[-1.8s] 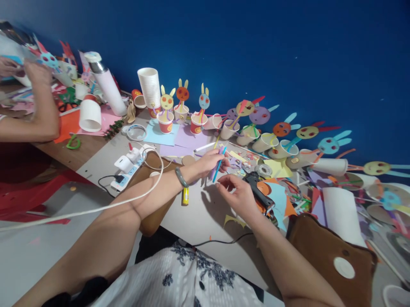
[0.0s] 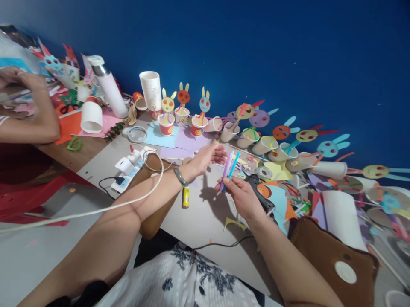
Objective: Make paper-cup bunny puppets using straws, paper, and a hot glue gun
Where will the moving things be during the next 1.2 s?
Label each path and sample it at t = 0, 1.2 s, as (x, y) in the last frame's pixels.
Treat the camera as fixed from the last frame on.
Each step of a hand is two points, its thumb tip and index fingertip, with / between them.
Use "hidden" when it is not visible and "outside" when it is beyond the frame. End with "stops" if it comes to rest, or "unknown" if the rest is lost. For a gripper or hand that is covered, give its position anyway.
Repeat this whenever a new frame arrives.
left hand: (221, 143)/(225, 151) (234, 162)/(236, 166)

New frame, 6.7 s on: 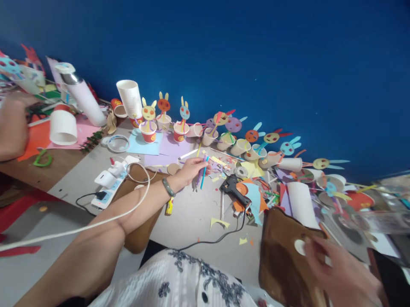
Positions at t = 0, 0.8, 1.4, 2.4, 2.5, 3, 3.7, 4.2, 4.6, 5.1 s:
bunch of blue and purple straws: (203, 172) (208, 178) (211, 179) (211, 183) (210, 183) (212, 186) (212, 185) stops
left hand: (210, 163)/(211, 164) (214, 169)/(215, 170) (216, 171)/(218, 172) (217, 172)/(217, 173) (217, 173)/(217, 174) (222, 176)/(221, 177) (220, 171)/(219, 177) (220, 171)/(219, 176) (219, 173)/(217, 176) (215, 171)/(217, 175)
right hand: (293, 229)/(296, 232) (219, 199)/(218, 199) (203, 187)/(200, 196) (208, 193)/(205, 198) (207, 193)/(205, 198) (208, 191)/(205, 196) stops

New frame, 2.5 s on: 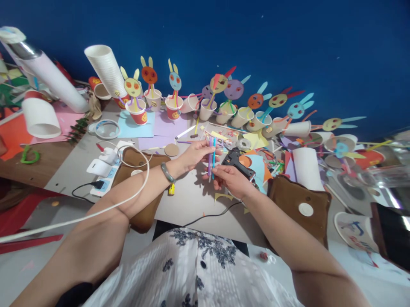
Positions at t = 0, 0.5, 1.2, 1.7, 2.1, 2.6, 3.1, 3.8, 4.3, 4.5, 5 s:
right hand: (210, 169)/(207, 175) (210, 167)/(207, 173) (209, 166)/(207, 172) (209, 165)/(209, 172) (208, 165)/(207, 171) (208, 166)/(206, 171) (207, 166)/(205, 171) (207, 168)/(206, 171) (209, 166)/(207, 171) (211, 164)/(208, 169) (216, 161)/(211, 169)

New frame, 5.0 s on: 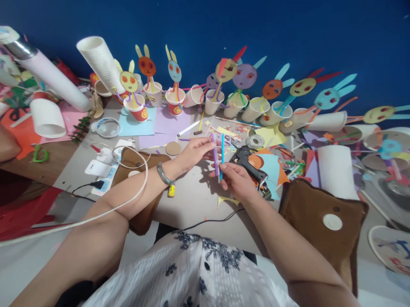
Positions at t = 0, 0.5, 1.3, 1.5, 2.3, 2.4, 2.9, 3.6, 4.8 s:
bunch of blue and purple straws: (219, 158) (220, 160) (218, 159) (217, 159) (216, 160) (216, 160) (216, 160) (216, 164) (215, 165)
left hand: (221, 143)/(222, 147) (219, 148)/(220, 149) (226, 150)/(215, 151) (229, 150)/(211, 152) (230, 153)/(217, 158) (229, 152)/(216, 158) (231, 151)/(215, 158) (230, 154)/(215, 161) (233, 156)/(216, 162)
right hand: (218, 163)/(214, 171) (216, 167)/(216, 173) (214, 168)/(212, 174) (213, 168)/(210, 173) (212, 167)/(208, 172) (211, 168)/(207, 173) (211, 170)/(205, 174) stops

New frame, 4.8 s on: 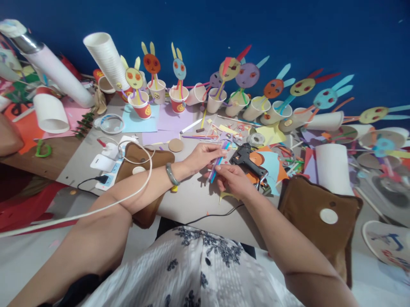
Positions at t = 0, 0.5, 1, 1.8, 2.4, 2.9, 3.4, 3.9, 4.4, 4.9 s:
bunch of blue and purple straws: (219, 161) (220, 161) (218, 163) (212, 164) (209, 161) (209, 159) (208, 161) (207, 163) (207, 164) (211, 159)
left hand: (236, 151)/(219, 158) (232, 150)/(226, 157) (233, 148)/(228, 158) (227, 145)/(227, 150) (221, 144)/(226, 148) (220, 143)/(223, 147) (221, 145)/(223, 149) (223, 152)/(225, 155) (217, 152)/(223, 152) (219, 149)/(222, 148)
right hand: (214, 166)/(207, 172) (212, 165)/(208, 173) (210, 166)/(207, 178) (225, 163)/(226, 162) (268, 177)/(266, 175) (268, 170)/(266, 165) (273, 149)/(270, 149) (243, 161)/(239, 160) (291, 169)/(289, 169) (281, 156)/(277, 153)

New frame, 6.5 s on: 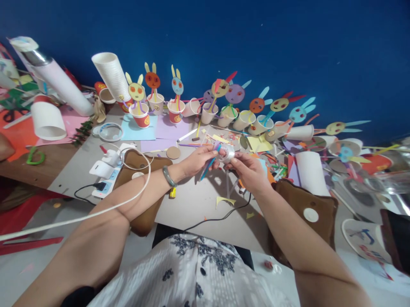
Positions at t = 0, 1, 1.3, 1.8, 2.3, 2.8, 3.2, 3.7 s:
roll of clear tape: (226, 153) (227, 162) (229, 161) (230, 159) (228, 161) (229, 159) (238, 163) (223, 166)
left hand: (222, 151)/(222, 155) (223, 158)/(225, 161) (225, 158)/(225, 160) (226, 157)/(223, 159) (226, 157)/(224, 160) (226, 156)/(223, 159) (215, 154)/(217, 156) (214, 154)/(215, 154)
right hand: (230, 158)/(228, 157) (234, 158)/(236, 161) (239, 157)/(239, 161) (243, 156)/(242, 159) (236, 159)/(236, 157) (244, 154)/(241, 156) (246, 152)/(244, 153) (231, 156)/(230, 158)

